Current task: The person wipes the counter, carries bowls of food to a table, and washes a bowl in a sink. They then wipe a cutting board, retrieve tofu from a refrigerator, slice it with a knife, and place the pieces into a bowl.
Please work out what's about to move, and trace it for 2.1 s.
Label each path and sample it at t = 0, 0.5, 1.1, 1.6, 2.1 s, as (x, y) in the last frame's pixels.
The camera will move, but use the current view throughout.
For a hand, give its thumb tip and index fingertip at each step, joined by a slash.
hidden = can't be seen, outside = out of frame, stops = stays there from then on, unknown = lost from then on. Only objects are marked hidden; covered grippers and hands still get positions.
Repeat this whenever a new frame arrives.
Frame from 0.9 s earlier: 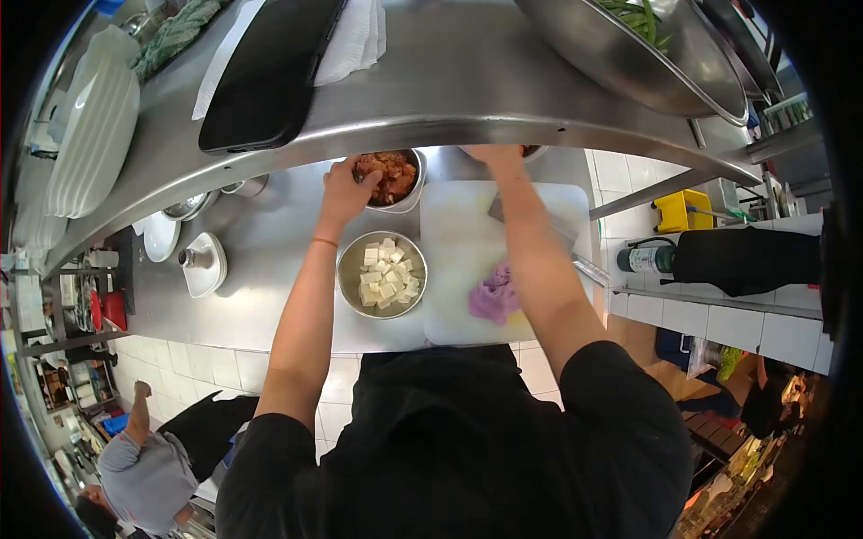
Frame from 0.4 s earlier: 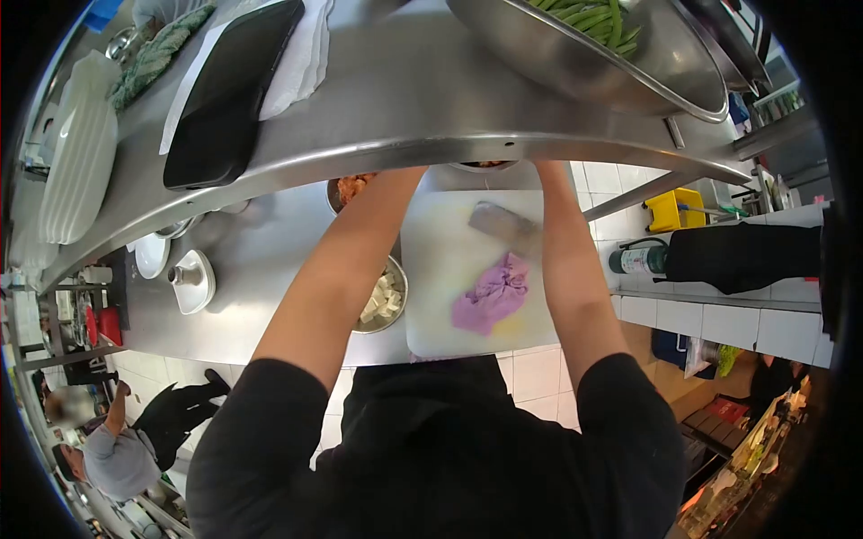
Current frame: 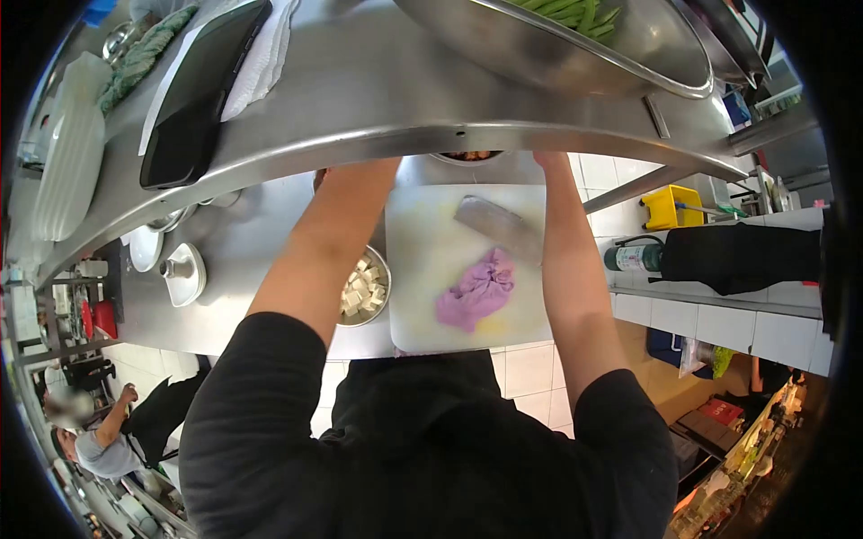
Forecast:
small steel bowl of fried chicken: (324, 181) (324, 181) (335, 195) (355, 178) (355, 178)
left hand: (421, 105)/(417, 95) (334, 158)/(326, 146) (314, 191)/(309, 183) (320, 190)/(320, 191) (244, 312)/(235, 308)
right hand: (534, 103)/(534, 97) (502, 91)/(518, 84) (343, 186)/(341, 169) (497, 145)/(506, 147) (519, 138)/(531, 142)

